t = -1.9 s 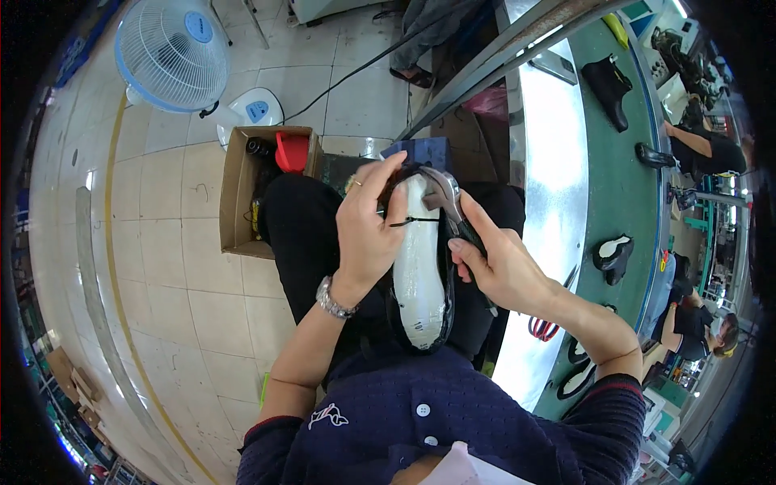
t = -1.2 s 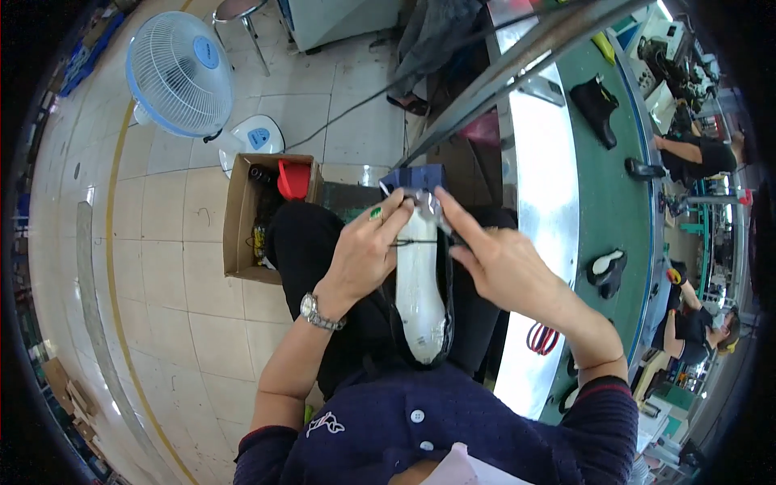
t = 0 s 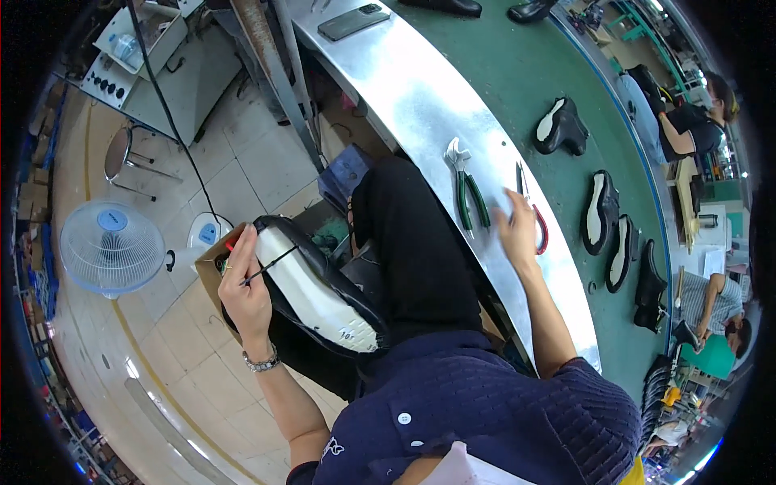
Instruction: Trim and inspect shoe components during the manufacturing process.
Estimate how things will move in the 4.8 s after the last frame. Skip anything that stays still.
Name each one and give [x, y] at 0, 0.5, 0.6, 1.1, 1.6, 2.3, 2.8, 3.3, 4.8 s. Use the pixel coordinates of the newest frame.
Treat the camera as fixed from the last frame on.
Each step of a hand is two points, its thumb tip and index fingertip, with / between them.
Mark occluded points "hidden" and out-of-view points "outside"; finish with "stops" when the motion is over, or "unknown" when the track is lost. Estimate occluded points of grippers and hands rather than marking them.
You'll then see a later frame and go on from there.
black boot with white insole: [315, 285] [310, 289] [309, 290] [310, 288] [314, 287] [314, 287] [349, 195] [338, 192] [333, 209]
green-handled lasting pliers: [464, 184] [464, 184] [464, 184] [464, 184] [464, 184] [468, 187] [488, 215] [449, 206] [388, 124]
red-handled scissors: [533, 216] [483, 231] [432, 269] [357, 305] [446, 147] [427, 105] stops
black tie string: [273, 262] [273, 262] [273, 262] [280, 256] [230, 323] hidden hidden hidden hidden
left hand: [250, 260]/[252, 230] [265, 277]/[238, 246] [279, 280]/[248, 254] [277, 264]/[268, 255] [237, 304]/[229, 299] [260, 304]/[223, 294] [361, 176]/[360, 156] [333, 144]/[320, 154] [358, 234]/[336, 192]
right hand: [498, 213]/[508, 192] [483, 263]/[473, 240] [465, 317]/[425, 288] [361, 310]/[392, 341] [444, 162]/[460, 148] [464, 174]/[481, 150] [493, 202]/[489, 181] [447, 219]/[429, 180] [373, 158]/[365, 102]

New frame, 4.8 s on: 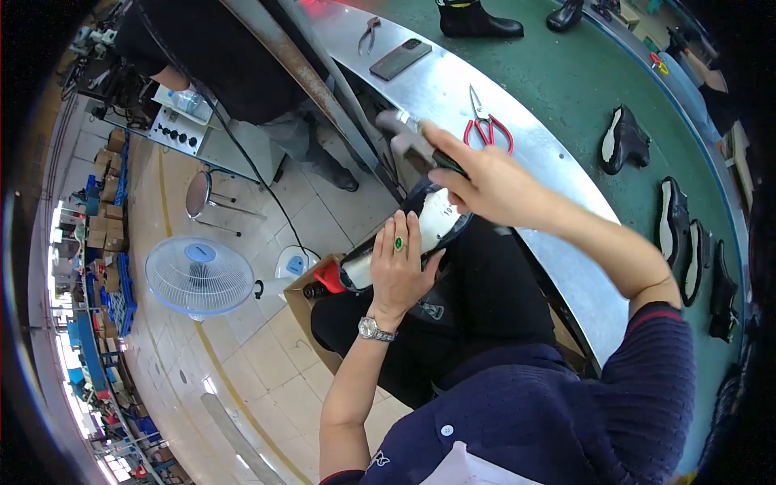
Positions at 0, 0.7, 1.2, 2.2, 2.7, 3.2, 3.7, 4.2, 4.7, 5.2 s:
black boot with white insole: [412, 230] [415, 226] [410, 226] [405, 225] [406, 219] [396, 228] [403, 209] [390, 234] [383, 307] [393, 297]
green-handled lasting pliers: [434, 155] [435, 194] [390, 195] [362, 226] [346, 253] [337, 257] [352, 268] [336, 225] [368, 333] [366, 350]
left hand: [437, 252]/[414, 215] [439, 242]/[411, 208] [440, 235]/[410, 208] [413, 248]/[382, 214] [415, 240]/[390, 216] [394, 264]/[364, 233] [394, 262]/[369, 238] [396, 264]/[341, 235] [369, 320]/[372, 319] [393, 331]/[388, 324]
right hand: [438, 183]/[425, 135] [457, 204]/[443, 165] [442, 208]/[423, 166] [433, 213]/[402, 177] [424, 226]/[389, 189] [413, 230]/[373, 194] [408, 243]/[374, 205] [385, 194]/[358, 167] [437, 295]/[407, 268] [442, 326]/[393, 315]

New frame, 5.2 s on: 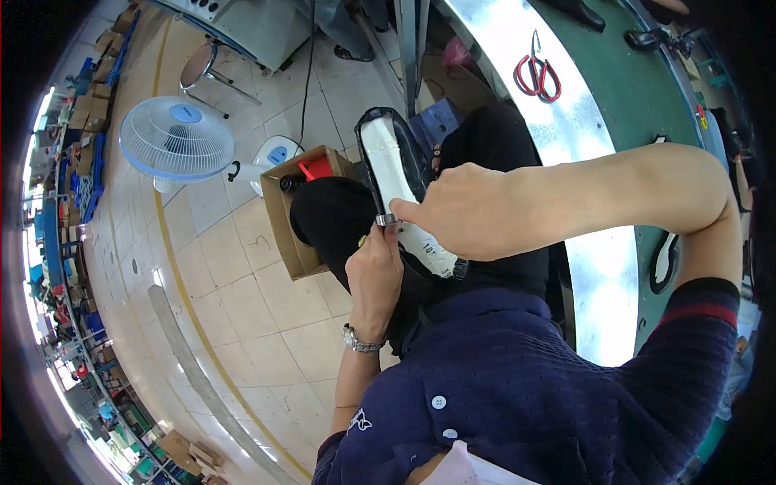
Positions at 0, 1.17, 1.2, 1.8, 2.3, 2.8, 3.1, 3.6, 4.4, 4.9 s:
black boot with white insole: [404, 188] [410, 208] [409, 208] [404, 200] [408, 198] [411, 192] [407, 186] [409, 202] [408, 192] [407, 193]
green-handled lasting pliers: [394, 219] [342, 150] [340, 150] [368, 180] [404, 191] [434, 224] [361, 249] [395, 205] [378, 266] [393, 301]
left hand: [391, 229]/[384, 221] [383, 184]/[395, 177] [383, 185]/[395, 177] [387, 196]/[388, 180] [374, 212]/[397, 192] [382, 219]/[414, 202] [406, 228]/[413, 215] [398, 231]/[418, 207] [420, 239]/[411, 226] [434, 266]/[422, 251]
right hand: [464, 230]/[407, 204] [407, 144]/[358, 138] [406, 150]/[358, 140] [417, 188]/[358, 166] [445, 193]/[396, 176] [472, 200]/[411, 232] [433, 219]/[352, 234] [446, 200]/[380, 190] [453, 231]/[371, 247] [456, 282]/[389, 277]

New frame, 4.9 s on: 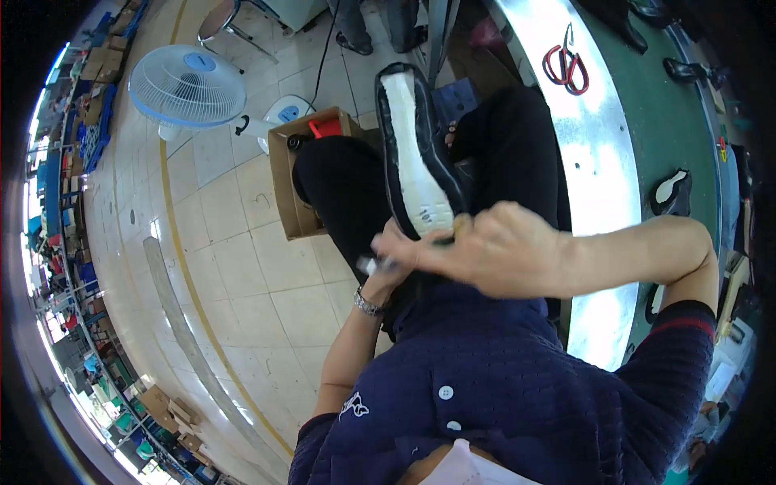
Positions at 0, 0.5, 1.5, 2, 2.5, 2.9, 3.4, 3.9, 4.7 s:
black boot with white insole: [418, 158] [422, 159] [459, 195] [461, 210] [460, 214] [462, 216] [460, 226] [480, 220] [535, 105]
green-handled lasting pliers: [390, 261] [398, 93] [520, 224] [516, 244] [518, 243] [518, 254] [506, 248] [592, 193] [621, 200]
left hand: [436, 235]/[426, 219] [450, 236]/[441, 216] [462, 254]/[425, 159] [470, 180]/[451, 168] [472, 183]/[449, 174] [468, 183]/[448, 174] [455, 190]/[439, 161] [436, 139]/[484, 182] [409, 100]/[445, 105]
right hand: [458, 251]/[390, 234] [425, 118]/[374, 87] [507, 222]/[500, 240] [496, 236]/[507, 272] [489, 248]/[529, 280] [494, 244]/[512, 285] [493, 264]/[531, 267] [594, 212]/[602, 196] [556, 201]/[557, 172]

